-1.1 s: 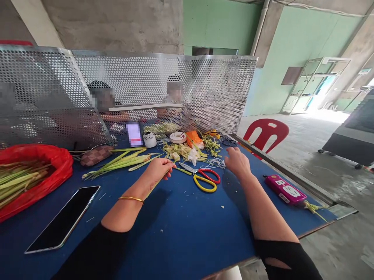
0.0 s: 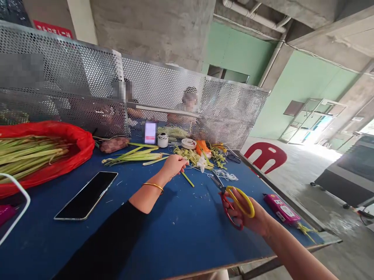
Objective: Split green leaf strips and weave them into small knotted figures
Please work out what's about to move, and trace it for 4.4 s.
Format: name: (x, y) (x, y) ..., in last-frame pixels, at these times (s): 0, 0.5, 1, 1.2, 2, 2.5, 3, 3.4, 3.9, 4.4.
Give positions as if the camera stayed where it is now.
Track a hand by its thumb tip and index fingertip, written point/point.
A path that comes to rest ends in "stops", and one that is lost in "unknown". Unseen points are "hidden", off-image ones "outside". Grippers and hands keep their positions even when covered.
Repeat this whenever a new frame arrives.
bundle of green leaf strips: hidden hidden hidden (154, 187) (162, 201) (162, 200) (159, 202) (182, 189) (177, 175) (177, 177)
red and yellow handled scissors: (227, 196) (223, 190) (223, 182) (221, 186) (224, 188) stops
piece of thin white string: hidden hidden (196, 169) (168, 184) (179, 182) (180, 182) (182, 177) (185, 183) (177, 182) (176, 181)
left hand: (189, 161)/(188, 165) (189, 163)/(190, 166) (182, 163)/(183, 167) (175, 170)/(174, 175) (177, 179)/(179, 182) (176, 178)/(179, 179) (178, 177)/(179, 180) (183, 187)/(184, 193) (176, 176)/(176, 181) (174, 178)/(176, 182)
right hand: (230, 189)/(225, 195) (224, 180)/(221, 190) (220, 179)/(222, 180) (222, 186)/(220, 184) (182, 177)/(180, 179) (186, 173)/(184, 179) (189, 172)/(187, 177) (184, 177)/(185, 183) (180, 187)/(178, 192) (179, 192)/(176, 198)

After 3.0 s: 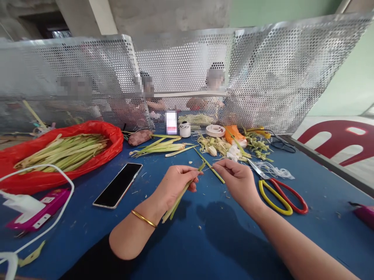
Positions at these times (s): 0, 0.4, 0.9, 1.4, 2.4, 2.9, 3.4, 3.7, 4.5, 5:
bundle of green leaf strips: (179, 200) (206, 186) (199, 168) (200, 171) (201, 164) (200, 165) (216, 192) (197, 159) (215, 184) (199, 165)
piece of thin white string: (206, 171) (210, 178) (199, 178) (198, 176) (199, 174) (197, 174) (214, 180) (197, 174) (211, 177) (197, 173)
left hand: (201, 171)/(203, 175) (208, 185)/(210, 193) (198, 170)/(199, 176) (196, 172)/(198, 176) (193, 167)/(196, 168) (193, 168)/(197, 168) (209, 191)/(211, 194) (191, 162)/(193, 164) (207, 184)/(209, 188) (193, 167)/(196, 169)
right hand: (215, 165)/(214, 171) (209, 170)/(211, 178) (204, 185)/(201, 192) (202, 193)/(198, 200) (204, 182)/(205, 190) (203, 193)/(198, 202) (215, 165)/(216, 173) (203, 184)/(202, 192) (213, 167)/(214, 175) (203, 185)/(199, 193)

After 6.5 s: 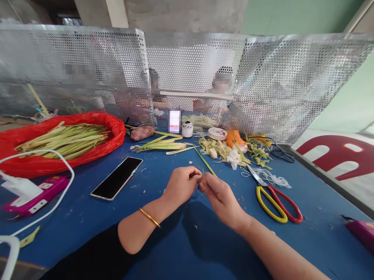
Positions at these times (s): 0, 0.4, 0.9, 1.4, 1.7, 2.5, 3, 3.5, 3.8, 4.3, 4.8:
bundle of green leaf strips: (185, 202) (174, 204) (186, 202) (190, 208) (192, 208) (191, 218) (192, 221) (193, 225) (193, 226) (192, 228) (192, 231)
piece of thin white string: (200, 178) (199, 178) (201, 174) (201, 178) (204, 186) (203, 185) (202, 186) (203, 186) (205, 188) (206, 184) (204, 192)
left hand: (199, 178)/(204, 180) (200, 172)/(200, 172) (199, 171)/(200, 170) (201, 180)/(203, 173) (202, 180)/(204, 175) (200, 184)/(202, 186) (202, 183)/(202, 186) (206, 183)/(203, 188) (205, 188)/(204, 193) (206, 187)/(204, 189) (208, 194)/(208, 194)
right hand: (201, 184)/(205, 195) (207, 177)/(204, 185) (202, 179)/(201, 177) (203, 179)/(205, 187) (205, 182)/(209, 189) (206, 179)/(204, 179) (205, 187)/(200, 187) (204, 188)/(200, 183) (205, 178)/(199, 177) (213, 168)/(206, 168) (205, 174)/(199, 174)

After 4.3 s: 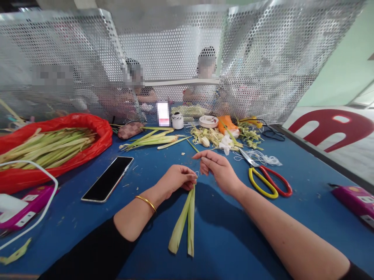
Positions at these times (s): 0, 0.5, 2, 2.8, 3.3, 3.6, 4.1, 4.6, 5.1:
bundle of green leaf strips: (187, 217) (187, 220) (186, 219) (187, 214) (180, 207) stops
piece of thin white string: (198, 173) (196, 182) (197, 180) (196, 177) (194, 177) (194, 176) stops
left hand: (198, 177)/(197, 179) (201, 183)/(200, 183) (200, 179)/(199, 177) (195, 180)/(197, 176) (192, 175)/(197, 173) (191, 174)/(195, 171) stops
right hand: (201, 158)/(195, 158) (194, 164)/(189, 165) (199, 186)/(202, 187) (198, 177)/(194, 174) (197, 179)/(194, 178) (196, 177)/(194, 177) (196, 176)/(194, 176) (197, 174)/(195, 174) (196, 171)/(197, 171)

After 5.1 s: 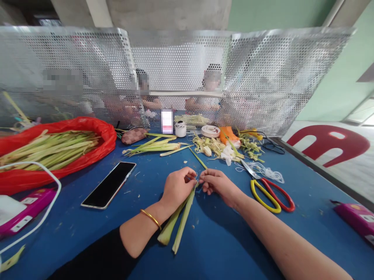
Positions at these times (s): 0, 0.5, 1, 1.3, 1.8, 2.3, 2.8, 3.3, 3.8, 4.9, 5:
bundle of green leaf strips: (181, 215) (181, 216) (181, 218) (180, 218) (180, 217) (181, 218) (179, 221) (179, 225) (183, 227) (175, 230) (175, 230)
piece of thin white string: (198, 183) (197, 183) (198, 182) (196, 183) (197, 181) (198, 184) (196, 186) (195, 190) (194, 190) (192, 193) (192, 193)
left hand: (194, 181)/(197, 177) (193, 182)/(196, 179) (194, 184)/(198, 181) (194, 182)/(196, 179) (194, 184)/(197, 180) (194, 184)/(196, 185) (195, 182)/(193, 187) (194, 185)/(192, 189) (194, 185)/(192, 190) (192, 187)/(189, 192) (191, 187)/(188, 192)
right hand: (199, 180)/(200, 180) (199, 182)/(200, 185) (199, 180)/(201, 180) (199, 188)/(198, 184) (204, 172)/(204, 172) (203, 186)/(198, 183) (200, 190)/(196, 188) (200, 194)/(199, 190) (199, 194)/(197, 192) stops

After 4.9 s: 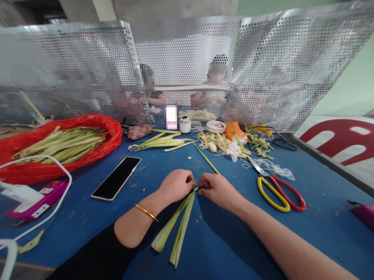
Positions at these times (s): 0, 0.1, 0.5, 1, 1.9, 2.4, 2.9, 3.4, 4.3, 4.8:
piece of thin white string: (196, 188) (196, 188) (193, 187) (190, 188) (190, 190) (191, 188) (192, 181) stops
left hand: (195, 182)/(192, 187) (195, 182)/(191, 187) (190, 186)/(187, 190) (184, 184)/(181, 189) (192, 175)/(189, 180) (190, 178)/(188, 182) (194, 177)/(190, 183) (200, 186)/(196, 193) (197, 179)/(195, 186) (194, 181)/(194, 181)
right hand: (202, 192)/(199, 189) (203, 192)/(200, 187) (202, 190)/(199, 192) (201, 196)/(199, 200) (194, 178)/(196, 187) (194, 187)/(199, 194) (196, 175)/(195, 183) (196, 177)/(195, 181) (197, 179)/(200, 184) (193, 195)/(198, 199)

